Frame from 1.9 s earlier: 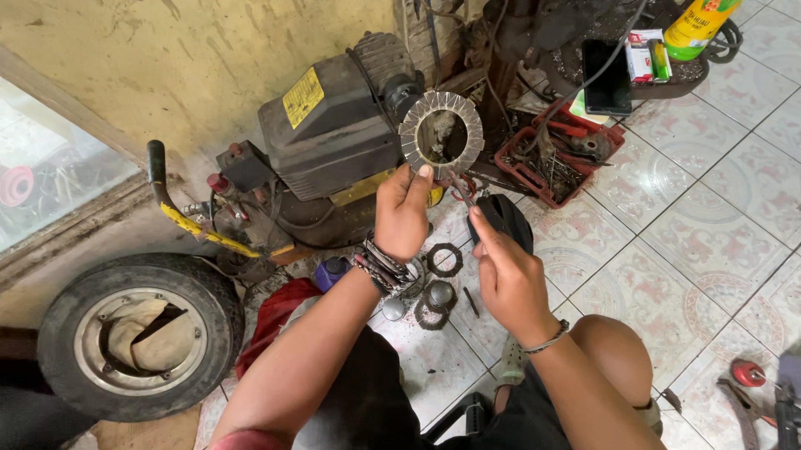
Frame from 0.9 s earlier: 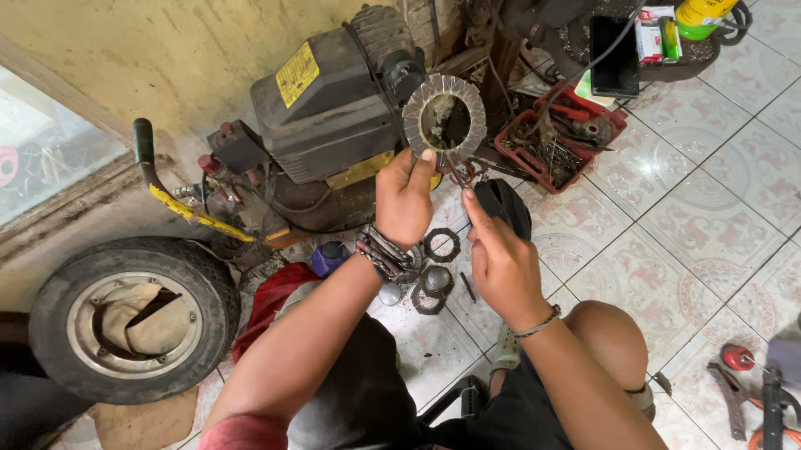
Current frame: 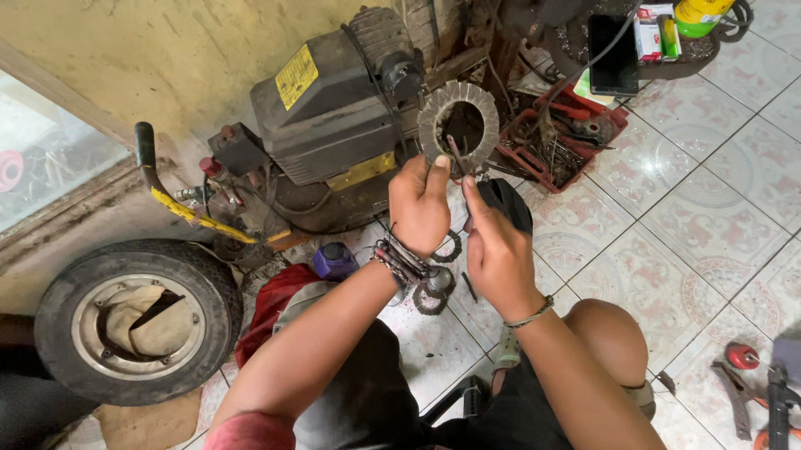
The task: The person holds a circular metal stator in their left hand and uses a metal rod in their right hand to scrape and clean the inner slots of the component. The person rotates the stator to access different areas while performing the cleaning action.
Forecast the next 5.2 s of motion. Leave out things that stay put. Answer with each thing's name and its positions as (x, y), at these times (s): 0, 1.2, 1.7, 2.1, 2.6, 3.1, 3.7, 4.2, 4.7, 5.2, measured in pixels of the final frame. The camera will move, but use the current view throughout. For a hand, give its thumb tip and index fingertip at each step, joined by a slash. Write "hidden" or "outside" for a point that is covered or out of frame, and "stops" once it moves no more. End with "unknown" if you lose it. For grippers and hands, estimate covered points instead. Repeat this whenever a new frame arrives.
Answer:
grooved metal ring (stator): (458, 126) (486, 142) (495, 182) (447, 143) (426, 134) (455, 153) (393, 119) (440, 141) (445, 143) (456, 143)
thin flat metal blade: (463, 174) (559, 184) (549, 189) (496, 171) (471, 186) (481, 172) (489, 190) (495, 201) stops
left hand: (436, 162)/(446, 176) (479, 183)/(483, 199) (502, 212)/(506, 203) (459, 171)/(468, 165) (438, 158)/(447, 152) (467, 180)/(474, 179) (401, 144)/(412, 141) (441, 166)/(447, 163) (440, 172)/(446, 169) (453, 172)/(463, 170)
right hand: (478, 221)/(461, 179) (537, 203)/(585, 164) (527, 206)/(571, 163) (505, 220)/(504, 180) (486, 230)/(475, 187) (492, 220)/(485, 172) (504, 216)/(486, 189) (509, 207)/(496, 213) (512, 206)/(508, 220) (513, 205)/(504, 213)

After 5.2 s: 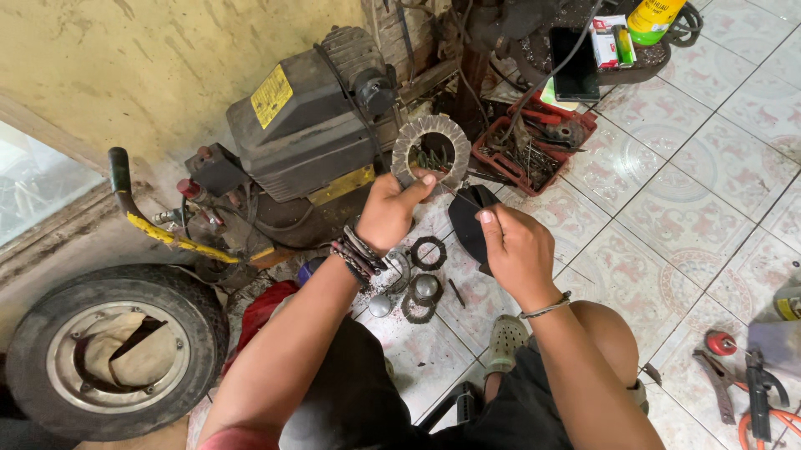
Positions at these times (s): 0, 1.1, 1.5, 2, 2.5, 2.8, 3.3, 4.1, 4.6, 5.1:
grooved metal ring (stator): (431, 155) (425, 149) (433, 146) (431, 145) (447, 155) (416, 134) (412, 137) (434, 146) (439, 151) (407, 134)
thin flat metal blade: (476, 206) (466, 209) (466, 208) (467, 209) (475, 204) (456, 214) (468, 211) (471, 207) (474, 206) (478, 201)
left hand: (430, 182)/(439, 180) (435, 169)/(446, 161) (443, 168)/(453, 160) (441, 166)/(449, 160) (452, 179)/(461, 174) (427, 157)/(439, 150) (418, 161)/(427, 155) (441, 168)/(453, 166) (444, 177)/(455, 173) (409, 158)/(420, 155)
right hand: (488, 212)/(480, 220) (474, 219)/(453, 236) (475, 219)/(453, 236) (476, 216)/(453, 235) (482, 211)/(461, 233) (463, 225)/(449, 248) (476, 221)/(457, 241) (480, 216)/(461, 238) (481, 214)/(463, 240) (488, 212)/(467, 227)

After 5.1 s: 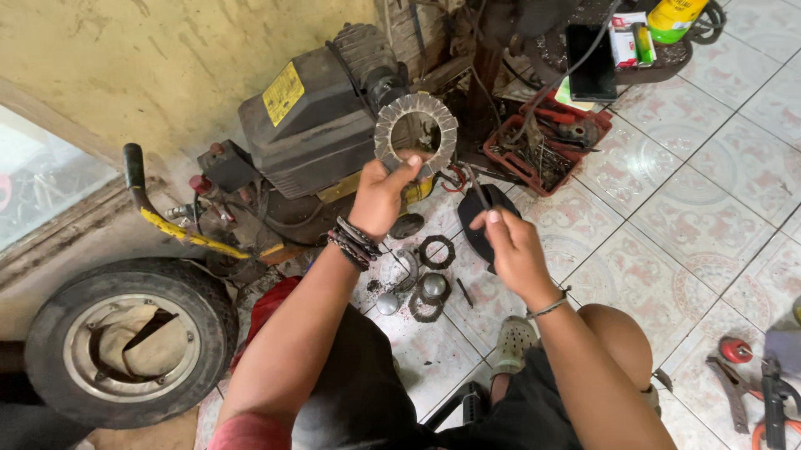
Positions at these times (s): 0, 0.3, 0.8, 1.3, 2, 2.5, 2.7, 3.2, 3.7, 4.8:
grooved metal ring (stator): (416, 136) (419, 157) (431, 161) (411, 146) (452, 178) (418, 146) (416, 142) (424, 147) (437, 159) (422, 162)
thin flat metal blade: (486, 204) (483, 211) (486, 211) (498, 208) (502, 210) (480, 216) (472, 217) (480, 216) (485, 217) (454, 218)
left hand: (417, 160)/(428, 157) (416, 178)/(424, 178) (424, 190)/(430, 192) (407, 175)/(413, 174) (441, 194)/(438, 194) (420, 169)/(431, 166) (416, 168)/(427, 164) (423, 170)/(434, 170) (433, 181)/(444, 182) (423, 180)/(430, 181)
right hand: (495, 216)/(474, 230) (493, 214)/(482, 223) (499, 216)/(492, 222) (509, 214)/(503, 220) (513, 216)/(503, 205) (486, 232)/(471, 210) (475, 239)/(472, 201) (484, 238)/(485, 201) (485, 236)/(489, 200) (469, 244)/(451, 211)

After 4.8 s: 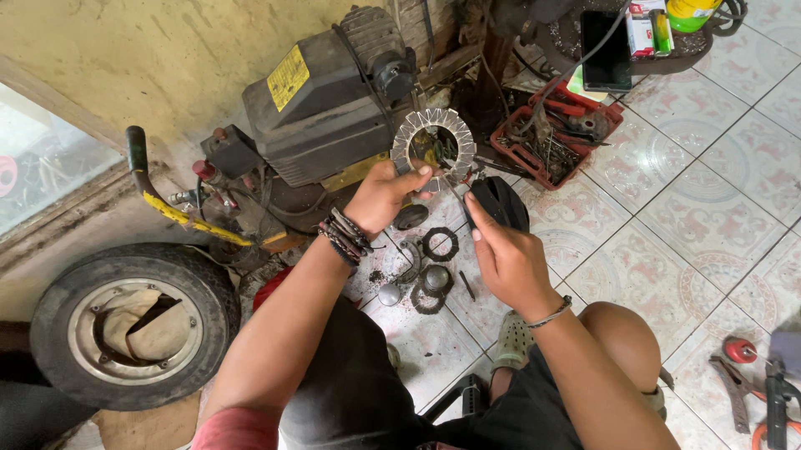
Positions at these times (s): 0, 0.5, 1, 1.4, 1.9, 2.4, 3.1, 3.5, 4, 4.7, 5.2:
grooved metal ring (stator): (433, 149) (430, 149) (444, 153) (403, 127) (420, 127) (438, 125) (413, 112) (429, 125) (453, 149) (462, 161) (466, 191)
thin flat metal blade: (464, 206) (461, 208) (465, 207) (460, 208) (467, 203) (480, 202) (472, 205) (483, 203) (496, 203) (505, 197) (530, 199)
left hand: (433, 167)/(440, 169) (425, 167)/(430, 171) (434, 175)/(439, 190) (394, 149)/(409, 158) (417, 152)/(436, 149) (436, 146)/(455, 143) (414, 139)/(432, 138) (423, 142)/(440, 147) (446, 166)/(458, 172) (449, 183)/(454, 187) (456, 204)/(460, 209)
right hand: (479, 234)/(462, 199) (478, 238)/(459, 202) (479, 235)/(462, 196) (480, 240)/(460, 205) (478, 230)/(473, 196) (490, 229)/(486, 194) (480, 233)/(474, 193) (487, 225)/(482, 193) (498, 218)/(487, 195) (509, 206)/(496, 189) (531, 193)/(514, 184)

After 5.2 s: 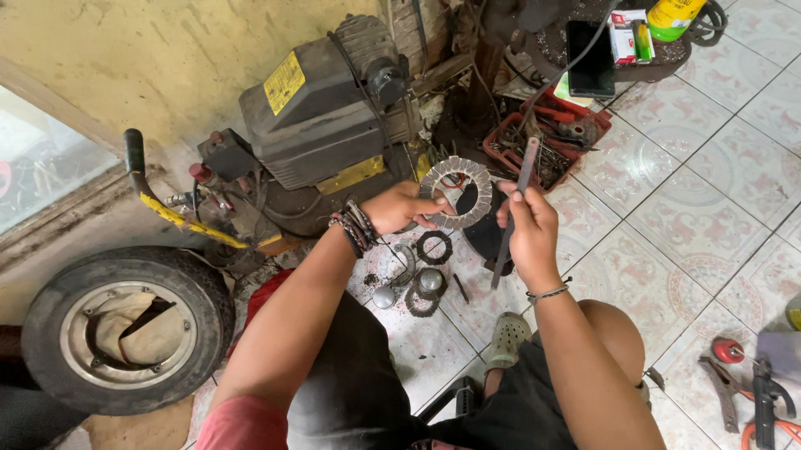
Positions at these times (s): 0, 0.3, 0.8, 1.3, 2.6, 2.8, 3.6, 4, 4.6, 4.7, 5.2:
grooved metal ring (stator): (456, 193) (458, 197) (465, 193) (489, 183) (499, 192) (486, 181) (463, 171) (459, 169) (466, 172) (462, 170) (469, 174)
thin flat metal blade: (517, 200) (506, 195) (506, 200) (525, 200) (552, 172) (551, 162) (498, 200) stops
left hand: (446, 205)/(450, 210) (453, 206)/(455, 211) (452, 192)/(447, 198) (467, 185)/(468, 193) (504, 219)/(506, 213) (497, 208)/(498, 198) (481, 197)/(482, 183) (478, 194)/(480, 181) (484, 196)/(484, 184) stops
right hand: (517, 194)/(502, 186) (494, 201)/(486, 197) (492, 205)/(487, 203) (517, 194)/(509, 200) (525, 165)/(523, 158) (557, 172)/(530, 173) (510, 208)/(485, 223) stops

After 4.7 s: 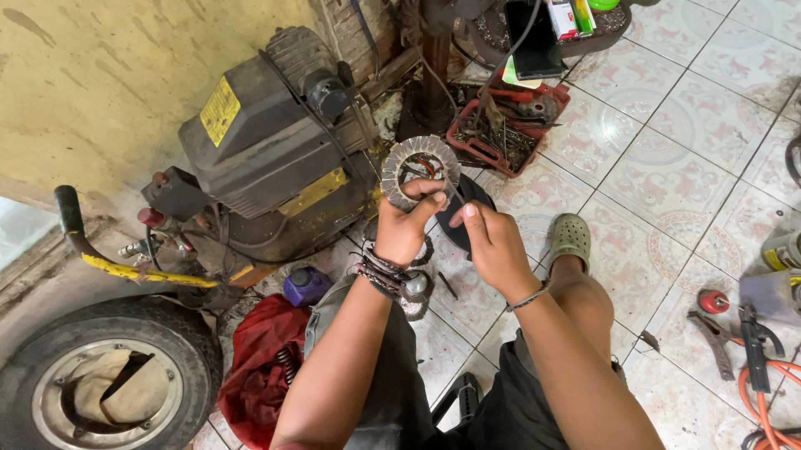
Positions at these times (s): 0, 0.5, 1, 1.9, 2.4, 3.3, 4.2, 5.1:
grooved metal ring (stator): (421, 174) (427, 177) (432, 179) (421, 176) (431, 183) (439, 184) (443, 184) (402, 169)
left hand: (444, 196)/(443, 184) (447, 196)/(448, 186) (450, 199)/(450, 188) (441, 194)/(443, 185) (449, 197)/(449, 189) (458, 204)/(461, 196) (460, 204)/(463, 197) (423, 188)/(424, 176)
right hand: (473, 202)/(450, 223) (476, 203)/(454, 221) (477, 202)/(455, 222) (474, 201)/(453, 223) (475, 199)/(455, 223) (479, 199)/(461, 226) (480, 197)/(466, 227) (487, 209)/(472, 185)

